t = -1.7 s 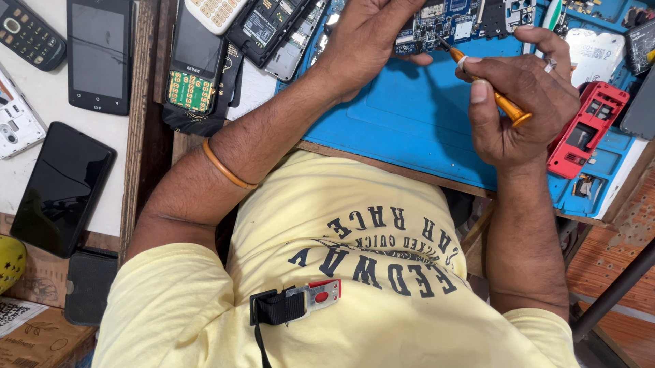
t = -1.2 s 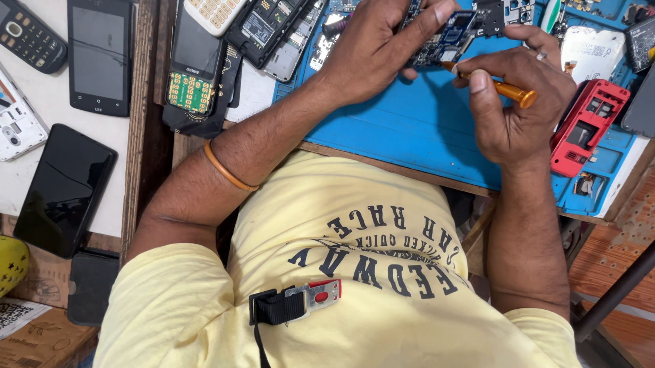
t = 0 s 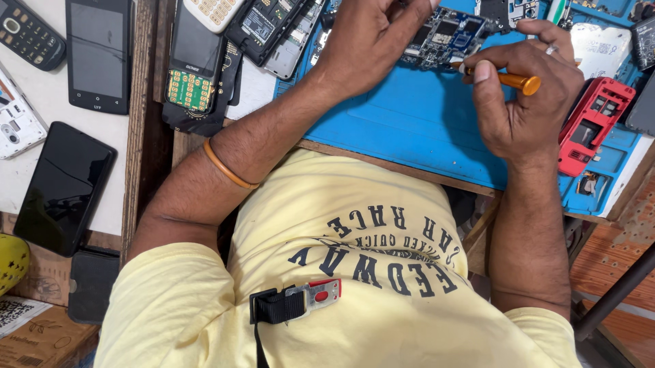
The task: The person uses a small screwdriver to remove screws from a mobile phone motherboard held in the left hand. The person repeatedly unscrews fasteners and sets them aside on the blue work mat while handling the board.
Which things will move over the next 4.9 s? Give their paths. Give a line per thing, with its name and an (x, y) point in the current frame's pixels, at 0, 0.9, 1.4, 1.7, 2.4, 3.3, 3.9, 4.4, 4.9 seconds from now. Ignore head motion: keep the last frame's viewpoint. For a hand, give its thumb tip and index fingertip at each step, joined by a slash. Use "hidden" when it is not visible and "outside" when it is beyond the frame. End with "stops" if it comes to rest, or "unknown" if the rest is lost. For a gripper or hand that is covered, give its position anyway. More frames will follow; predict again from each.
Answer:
blue phone motherboard: (442, 38) (448, 42) hidden hidden hidden (445, 9) outside outside outside
small orange screwdriver: (504, 79) (480, 92) (410, 112) (413, 110) (492, 96) (518, 88) (523, 67) (514, 67) (513, 66)
left hand: (428, 5)/(422, 20) (428, 26)/(424, 32) unknown
right hand: (485, 64)/(476, 72) (458, 84)/(457, 79) (448, 104)/(448, 87) (448, 111)/(446, 91) (483, 71)/(493, 57) (498, 57)/(506, 47) (509, 42)/(524, 26) (495, 41)/(504, 29) (495, 38)/(503, 31)

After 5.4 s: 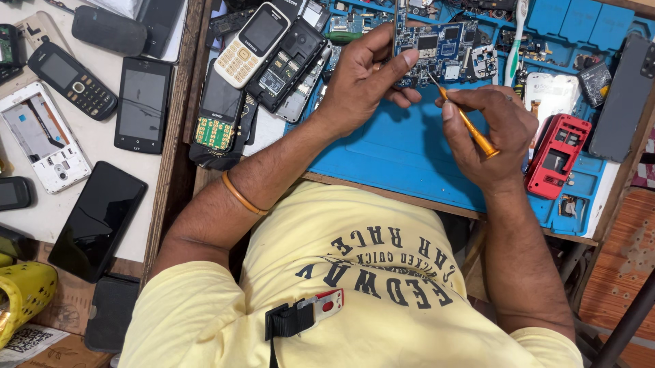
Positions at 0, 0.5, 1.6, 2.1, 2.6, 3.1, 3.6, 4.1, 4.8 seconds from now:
blue phone motherboard: (433, 49) (431, 46) (452, 68) (452, 62) (447, 65) (452, 64) (453, 68) (440, 56) (430, 34)
small orange screwdriver: (466, 120) (465, 124) (495, 112) (498, 109) (509, 114) (525, 117) (526, 122) (508, 116) (516, 106)
left hand: (411, 57)/(424, 40) (410, 53)/(422, 38) (428, 79)/(442, 51) (429, 78)/(445, 48) (426, 75)/(441, 47) (426, 73)/(440, 49) (431, 73)/(442, 53) (423, 56)/(429, 52) (414, 42)/(418, 36)
right hand: (447, 101)/(454, 98) (449, 105)/(453, 101) (479, 87)/(482, 85) (480, 91)/(484, 91) (494, 92)/(486, 81) (510, 86)/(502, 74) (512, 88)/(504, 77) (501, 92)/(499, 78) (500, 96)/(503, 68)

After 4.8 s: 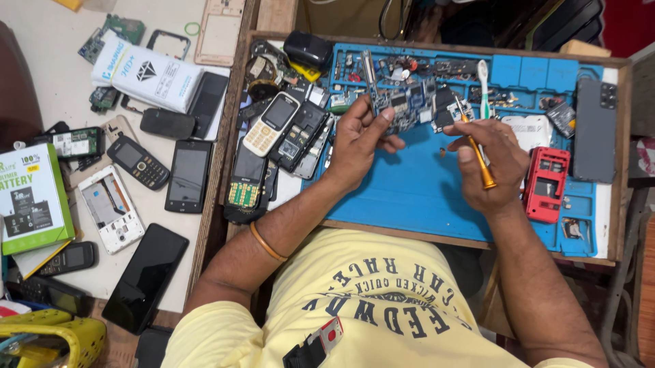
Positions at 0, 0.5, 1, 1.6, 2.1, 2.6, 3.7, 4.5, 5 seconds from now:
blue phone motherboard: (401, 105) (418, 108) (416, 112) (405, 102) (408, 103) (405, 103) (420, 114) (426, 135) (421, 129)
small orange screwdriver: (475, 149) (452, 160) (451, 159) (471, 147) (463, 145) (463, 148) (477, 145) (474, 155) (449, 160)
left hand: (389, 112)/(393, 107) (399, 125)/(405, 99) (397, 124)/(404, 101) (388, 118)/(392, 100) (391, 119)/(395, 101) (389, 116)/(393, 104) (404, 126)/(407, 103) (418, 142)/(420, 114) (416, 139)/(417, 112)
right hand: (459, 143)/(457, 122) (440, 149)/(442, 134) (440, 147)/(439, 137) (458, 131)/(458, 120) (452, 132)/(452, 119) (453, 139)/(452, 127) (467, 133)/(463, 122) (459, 143)/(465, 128) (445, 147)/(447, 136)

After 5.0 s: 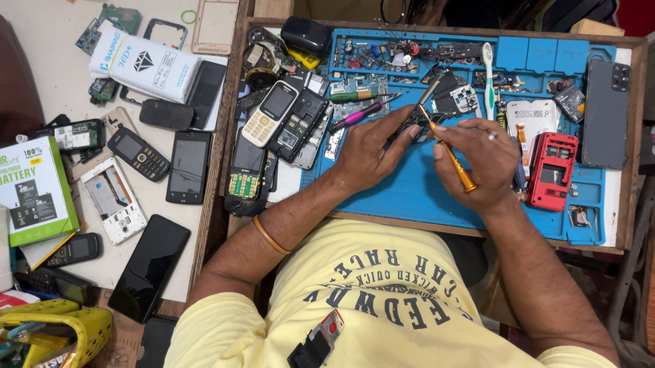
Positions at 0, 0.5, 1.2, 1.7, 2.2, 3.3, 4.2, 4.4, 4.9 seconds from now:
small orange screwdriver: (449, 153) (471, 150) (473, 154) (466, 157) (463, 149) (459, 150) (443, 157) (441, 155) (458, 153)
right hand: (445, 140)/(447, 129) (460, 135)/(460, 122) (458, 133)/(455, 125) (457, 139)/(453, 130) (454, 135)/(456, 126) (451, 137)/(454, 130) (435, 143)/(438, 136) (429, 145)/(430, 137) (445, 139)/(449, 133)

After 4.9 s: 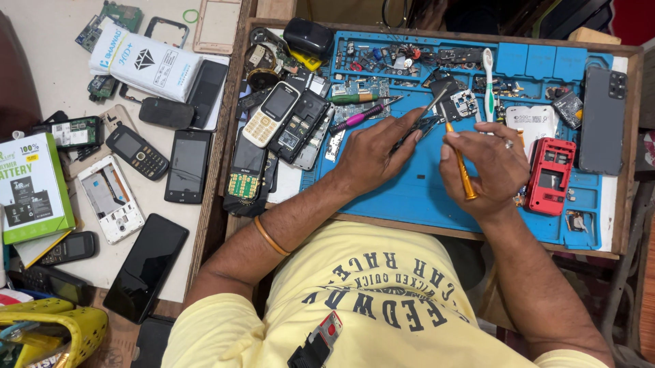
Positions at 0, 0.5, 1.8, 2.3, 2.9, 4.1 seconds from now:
blue phone motherboard: (424, 123) (426, 123) (413, 131) stops
small orange screwdriver: (458, 157) (464, 153) (429, 158) (429, 157) (444, 153) (446, 154)
left hand: (417, 138)/(422, 105) (419, 141)/(426, 109) (412, 153)/(419, 101) (411, 159)/(422, 107) (419, 166)/(426, 106) (424, 163)/(409, 112)
right hand: (446, 144)/(450, 137) (452, 137)/(456, 130) (411, 152)/(418, 143) (412, 153)/(420, 144) (426, 144)/(428, 136) (427, 145)/(431, 136)

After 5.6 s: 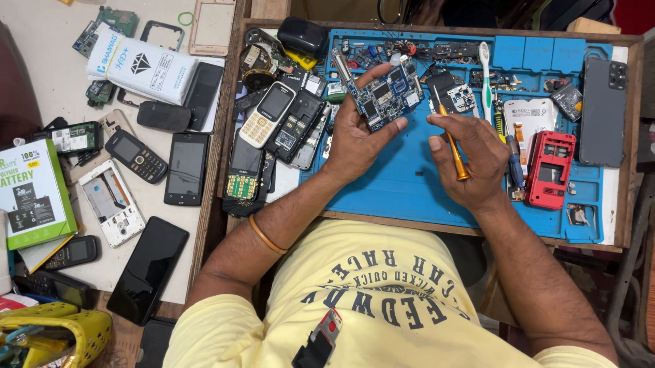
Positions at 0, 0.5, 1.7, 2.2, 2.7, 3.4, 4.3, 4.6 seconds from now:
blue phone motherboard: (386, 95) (403, 113) (406, 131) (402, 130) (402, 130) (402, 134) (398, 142) (419, 143)
small orange screwdriver: (450, 139) (472, 126) (453, 135) (445, 136) (445, 138) (446, 135) (442, 145) (461, 149)
left hand: (404, 124)/(385, 68) (414, 145)/(406, 83) (406, 160)/(410, 104) (415, 148)/(414, 129) (415, 148)/(414, 127) (378, 109)/(405, 112) (375, 116)/(400, 116) (395, 120)/(413, 114)
right hand: (429, 136)/(435, 119) (445, 125)/(459, 107) (416, 165)/(441, 112) (408, 168)/(434, 117) (408, 170)/(432, 118) (411, 167)/(432, 115) (419, 178)/(437, 129) (419, 179)/(447, 130)

